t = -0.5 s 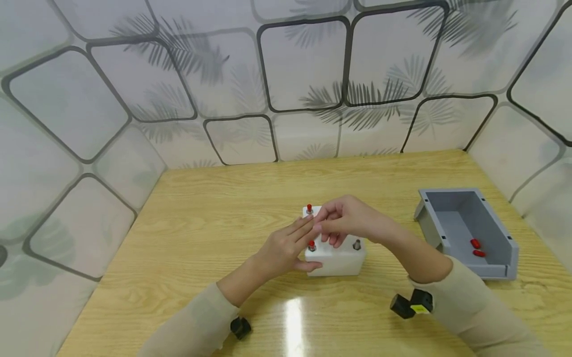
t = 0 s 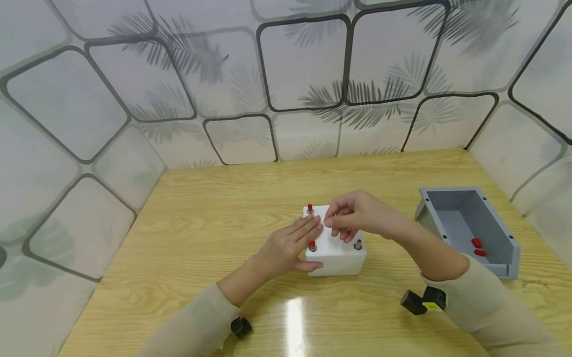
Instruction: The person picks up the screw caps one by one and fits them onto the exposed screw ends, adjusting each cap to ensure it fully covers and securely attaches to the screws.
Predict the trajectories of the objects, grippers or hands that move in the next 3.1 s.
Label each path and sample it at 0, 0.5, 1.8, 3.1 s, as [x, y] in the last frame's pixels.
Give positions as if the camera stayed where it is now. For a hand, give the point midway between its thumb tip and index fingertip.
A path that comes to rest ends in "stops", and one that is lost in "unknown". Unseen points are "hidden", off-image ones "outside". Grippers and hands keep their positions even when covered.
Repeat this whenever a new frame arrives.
right hand: [326, 225] [339, 222] [375, 213] [428, 206]

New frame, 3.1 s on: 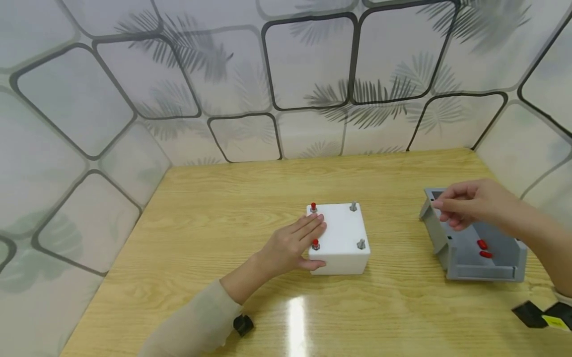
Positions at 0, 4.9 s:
right hand: [435, 207] [445, 233]

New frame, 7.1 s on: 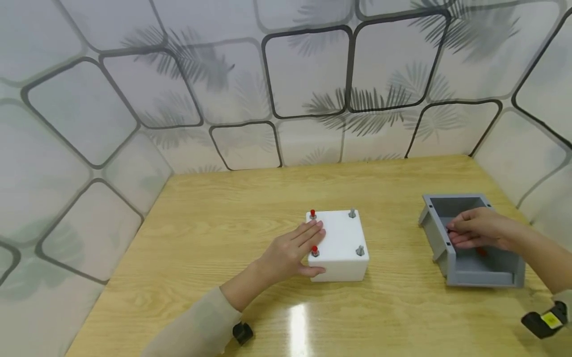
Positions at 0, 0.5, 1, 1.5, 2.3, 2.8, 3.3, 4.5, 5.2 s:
red screw cap: hidden [453, 224] [453, 219] [460, 216] [468, 214] [466, 215] [456, 214] [442, 213] [428, 210]
right hand: [446, 228] [448, 222] [450, 217] [456, 214] [465, 212] [464, 213] [455, 213] [441, 212] [426, 209]

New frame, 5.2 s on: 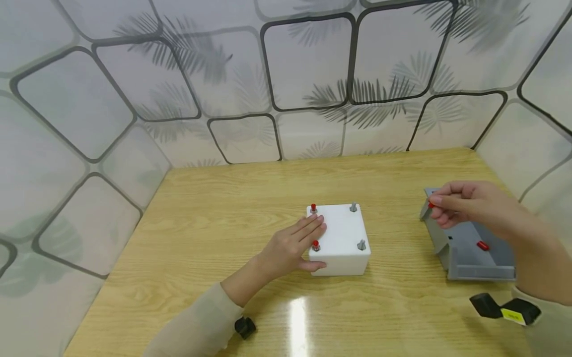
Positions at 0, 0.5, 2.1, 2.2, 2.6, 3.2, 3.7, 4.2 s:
red screw cap: [431, 205] [418, 205] [379, 202] [377, 203] [370, 202] [359, 204] [354, 205] [354, 205]
right hand: [429, 205] [417, 203] [378, 200] [376, 200] [369, 200] [359, 201] [352, 201] [352, 201]

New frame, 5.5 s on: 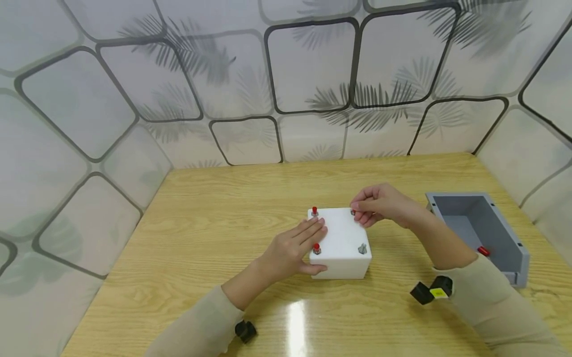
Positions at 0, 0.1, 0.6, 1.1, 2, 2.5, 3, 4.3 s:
right hand: [352, 208] [352, 208] [352, 208] [353, 207] [367, 205] [378, 205] [388, 205] [420, 207]

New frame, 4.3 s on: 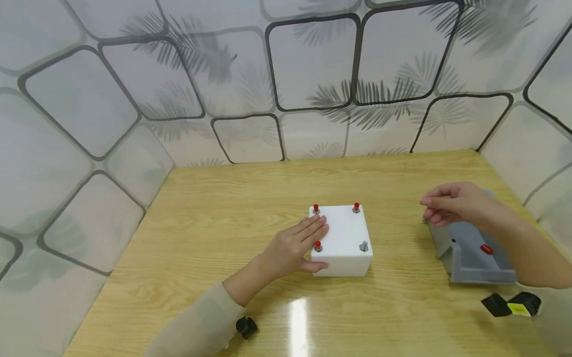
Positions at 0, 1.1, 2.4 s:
right hand: [422, 204] [448, 209] unknown

